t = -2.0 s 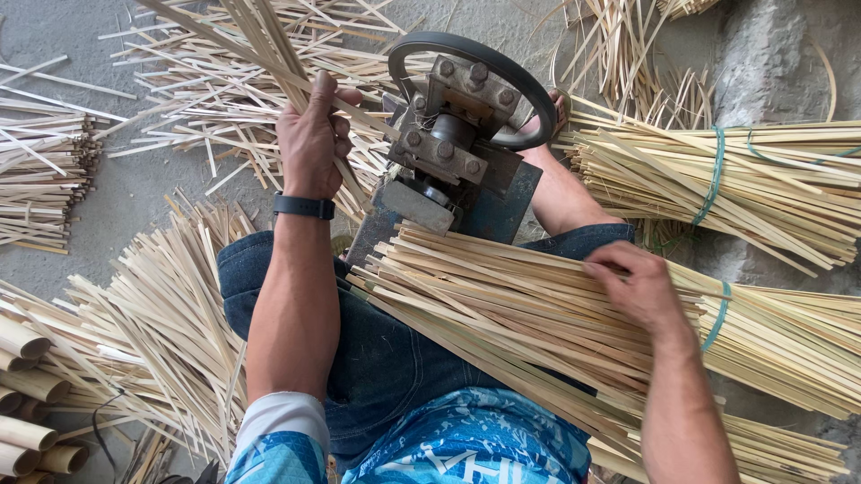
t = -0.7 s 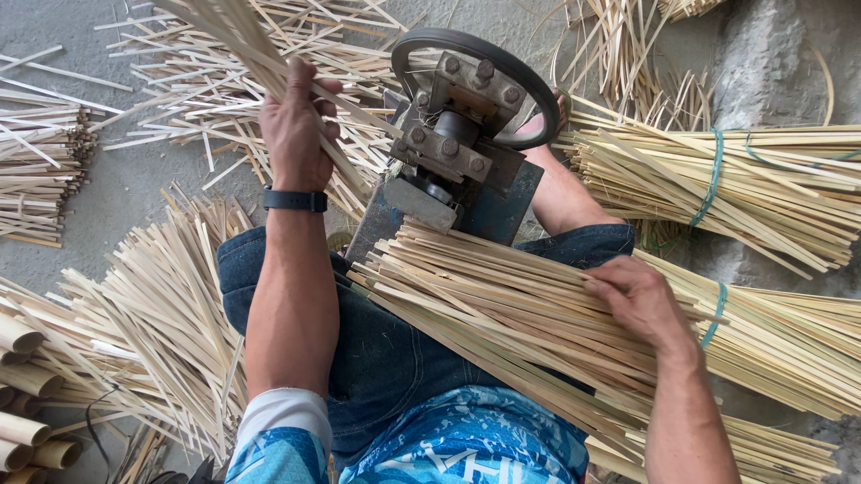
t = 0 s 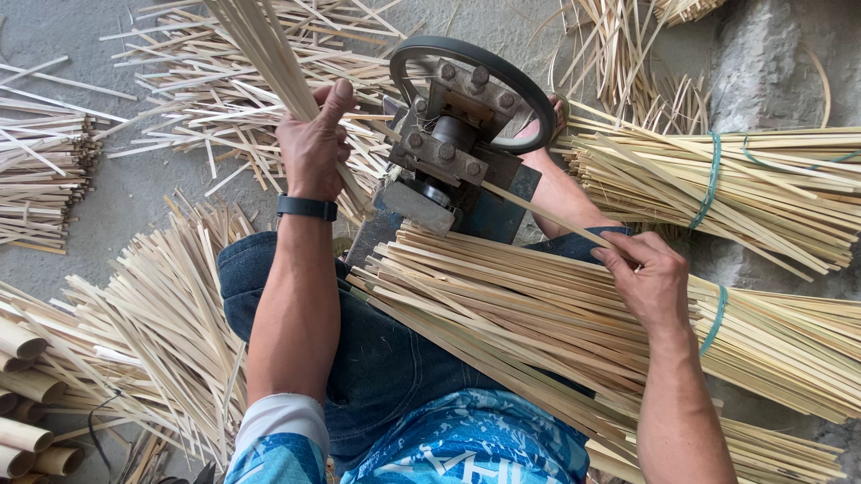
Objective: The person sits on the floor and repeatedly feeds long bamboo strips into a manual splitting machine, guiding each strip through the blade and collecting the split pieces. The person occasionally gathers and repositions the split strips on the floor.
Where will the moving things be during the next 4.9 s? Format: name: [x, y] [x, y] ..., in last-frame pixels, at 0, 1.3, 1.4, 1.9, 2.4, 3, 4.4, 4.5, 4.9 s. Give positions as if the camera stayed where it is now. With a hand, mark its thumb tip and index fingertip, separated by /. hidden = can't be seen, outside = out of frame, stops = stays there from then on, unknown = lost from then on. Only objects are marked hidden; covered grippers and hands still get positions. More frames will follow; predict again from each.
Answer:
bunch of split bamboo strips: [287, 78] [295, 69] [294, 70] [260, 74] [285, 74] [255, 82] [262, 78] [279, 77] [295, 76]
left hand: [342, 86]/[343, 93] [333, 78]/[346, 94] [329, 78]/[343, 90] [281, 69]/[304, 86] [330, 76]/[332, 92] [277, 71]/[298, 80] [289, 69]/[301, 89] [323, 78]/[324, 86] [328, 76]/[340, 92]
right hand: [598, 253]/[605, 237] [566, 272]/[570, 259] [573, 275]/[575, 266] [639, 263]/[639, 254] [591, 256]/[595, 239] [633, 287]/[633, 282] [623, 250]/[626, 241] [594, 248]/[601, 233] [563, 269]/[566, 263]

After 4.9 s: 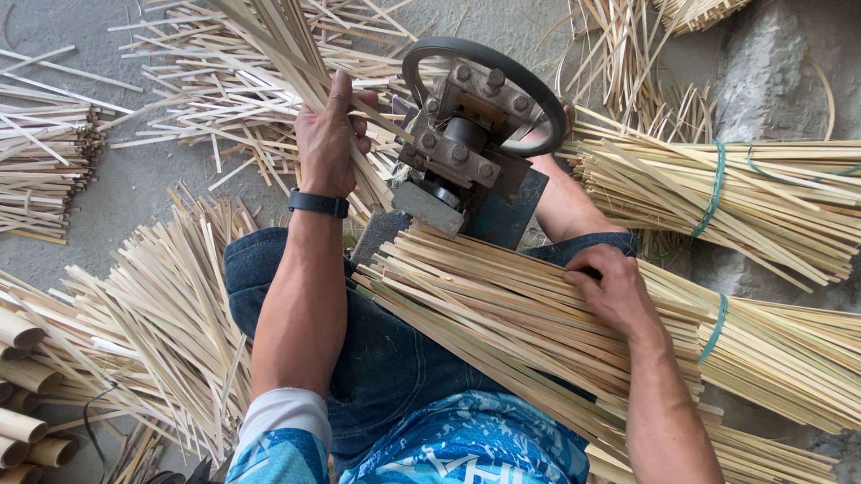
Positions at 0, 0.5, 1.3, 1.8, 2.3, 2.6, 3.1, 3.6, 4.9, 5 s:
bunch of split bamboo strips: [305, 74] [258, 81] [305, 78] [266, 76] [303, 74] [303, 74] [289, 76] [298, 76] stops
left hand: [339, 75]/[350, 91] [276, 68]/[301, 76] [356, 80]/[365, 95] [295, 68]/[310, 80] [353, 78]/[357, 89] [347, 80]/[351, 87] [337, 75]/[337, 81] [348, 81]/[348, 82] [354, 82]/[358, 88] [351, 82]/[354, 90]
right hand: [567, 275]/[570, 268] [586, 299]/[591, 287] [577, 268]/[582, 252] [658, 267]/[657, 267] [574, 267]/[581, 252] [590, 281]/[590, 273] [595, 238]/[598, 230] [574, 279]/[575, 274] [559, 287]/[567, 275] [568, 287]/[573, 279]

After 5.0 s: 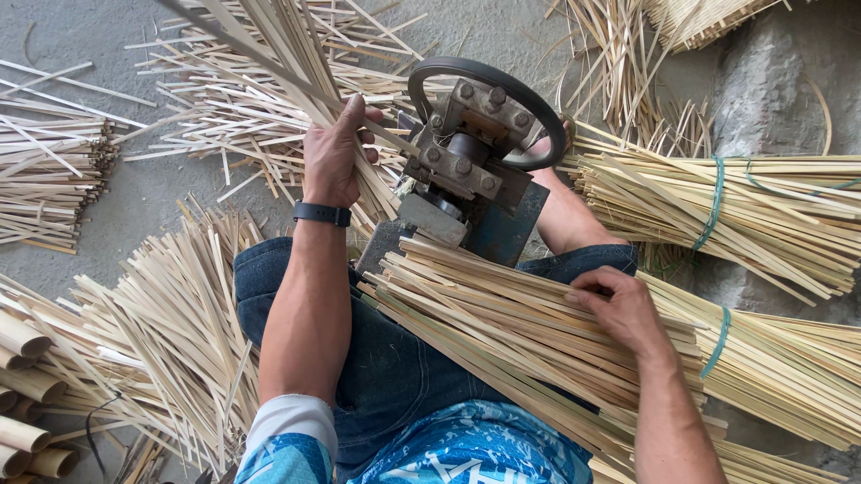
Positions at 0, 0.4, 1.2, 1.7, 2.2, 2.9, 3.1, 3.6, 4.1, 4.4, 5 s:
bunch of split bamboo strips: [312, 87] [268, 93] [312, 88] [272, 94] [301, 94] [293, 88] [265, 89] [287, 87] [310, 88] [307, 80] [253, 87]
left hand: [358, 97]/[361, 104] [305, 82]/[312, 101] [361, 98]/[363, 104] [305, 86]/[313, 103] [356, 97]/[347, 101] [332, 88]/[338, 96] [297, 83]/[307, 97] [334, 91]/[326, 93] [366, 107]/[350, 101] [350, 104]/[345, 100] [290, 83]/[291, 99]
right hand: [569, 297]/[575, 290] [634, 296]/[634, 289] [558, 301]/[565, 285] [613, 306]/[610, 296] [605, 268]/[609, 257] [598, 304]/[601, 283] [603, 289]/[603, 282] [642, 298]/[640, 296] [597, 267]/[605, 246] [551, 294]/[555, 287] [553, 308]/[553, 300]

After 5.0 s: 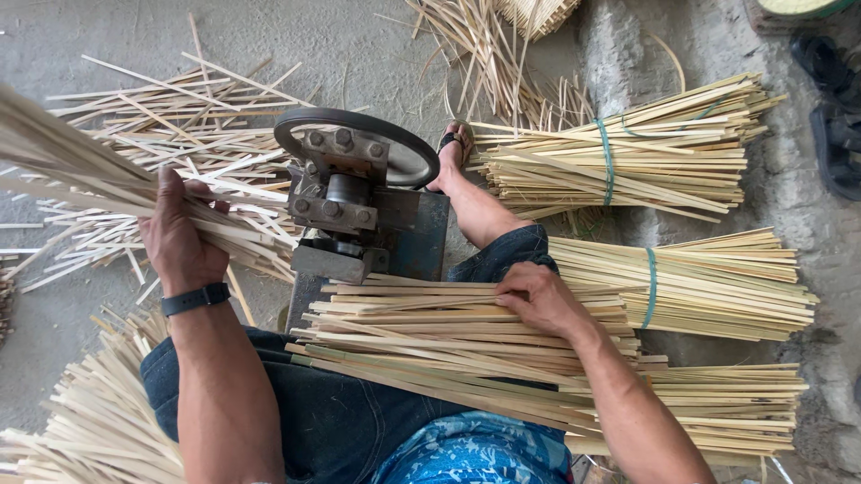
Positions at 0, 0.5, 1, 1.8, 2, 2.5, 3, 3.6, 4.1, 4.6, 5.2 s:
bunch of split bamboo strips: [124, 186] [153, 170] [184, 165] [143, 177] [172, 164] [129, 185] [147, 179] [177, 171] [189, 167] [140, 181] [186, 165]
left hand: [163, 171]/[172, 185] [214, 170]/[210, 168] [243, 171]/[239, 169] [196, 172]/[201, 180] [228, 164]/[226, 166] [173, 172]/[191, 178] [196, 169]/[197, 168] [242, 173]/[229, 174] [240, 169]/[240, 167] [182, 166]/[189, 169] [237, 167]/[233, 164]
right hand: [496, 300]/[494, 293] [556, 252]/[552, 247] [502, 271]/[506, 255] [499, 248]/[501, 231] [497, 288]/[494, 269] [565, 264]/[566, 258] [541, 299]/[538, 296] [530, 252]/[532, 239] [509, 292]/[506, 286] [527, 248]/[524, 241] [521, 275]/[519, 269]

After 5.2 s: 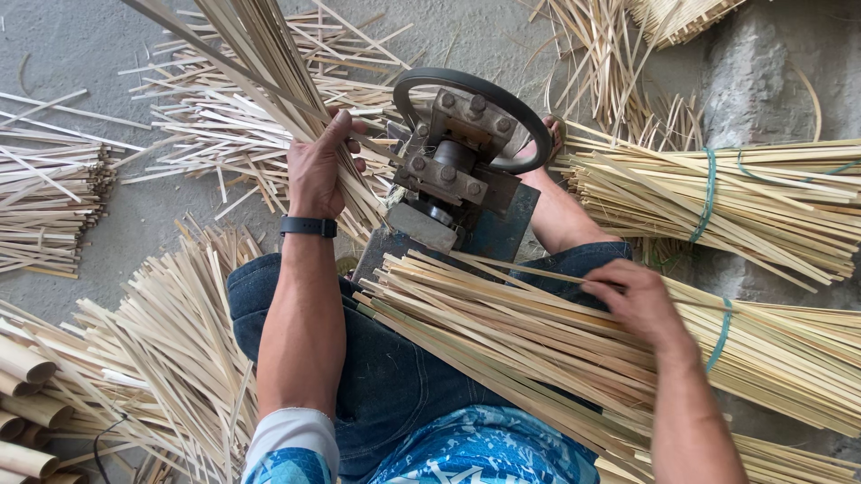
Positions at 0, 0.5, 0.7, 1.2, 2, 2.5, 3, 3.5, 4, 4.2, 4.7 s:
bunch of split bamboo strips: [299, 101] [266, 100] [293, 102] [288, 101] [304, 103] [279, 109] [287, 108] [304, 106] [274, 104] [271, 107] [296, 105]
left hand: [345, 113]/[339, 110] [314, 103]/[309, 107] [346, 114]/[335, 112] [328, 105]/[326, 106] [356, 122]/[353, 121] [322, 107]/[324, 110] [331, 113]/[320, 113] [348, 119]/[346, 119] [307, 101]/[313, 108] [307, 106]/[312, 113] [352, 122]/[341, 123]
right hand: [584, 290]/[583, 283] [590, 266]/[596, 250] [581, 272]/[592, 252] [586, 293]/[585, 288] [551, 308]/[554, 293] [560, 317]/[561, 310] [647, 283]/[650, 276] [577, 284]/[586, 265] [630, 295]/[631, 290] [646, 277]/[648, 270] [594, 264]/[599, 246]

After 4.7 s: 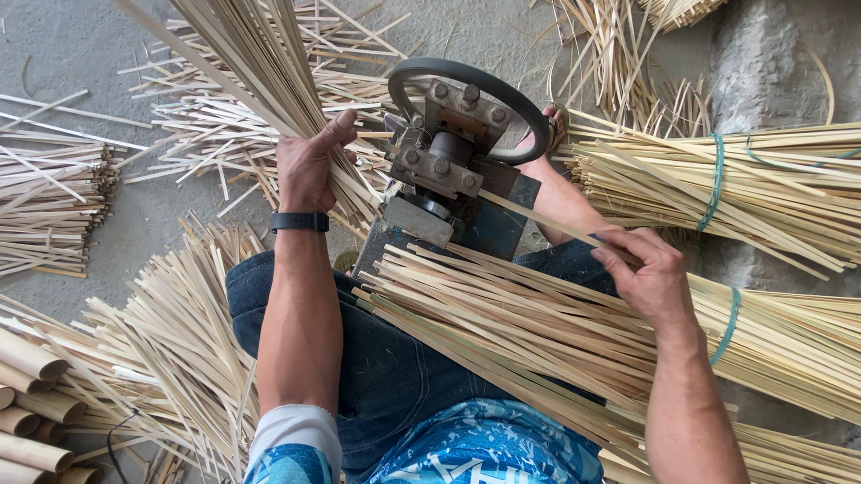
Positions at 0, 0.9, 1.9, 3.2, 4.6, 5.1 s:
bunch of split bamboo strips: [292, 100] [248, 104] [268, 98] [253, 103] [190, 139] [142, 345]
left hand: [348, 115]/[338, 116] [293, 97]/[300, 101] [305, 98]/[309, 102] [289, 94]/[296, 101] [197, 108]/[218, 119] [216, 361]/[181, 376]
right hand: [597, 255]/[602, 236] [661, 282]/[661, 276] [642, 274]/[643, 271] [600, 287]/[601, 281] [558, 280]/[560, 271] [569, 264]/[568, 257]

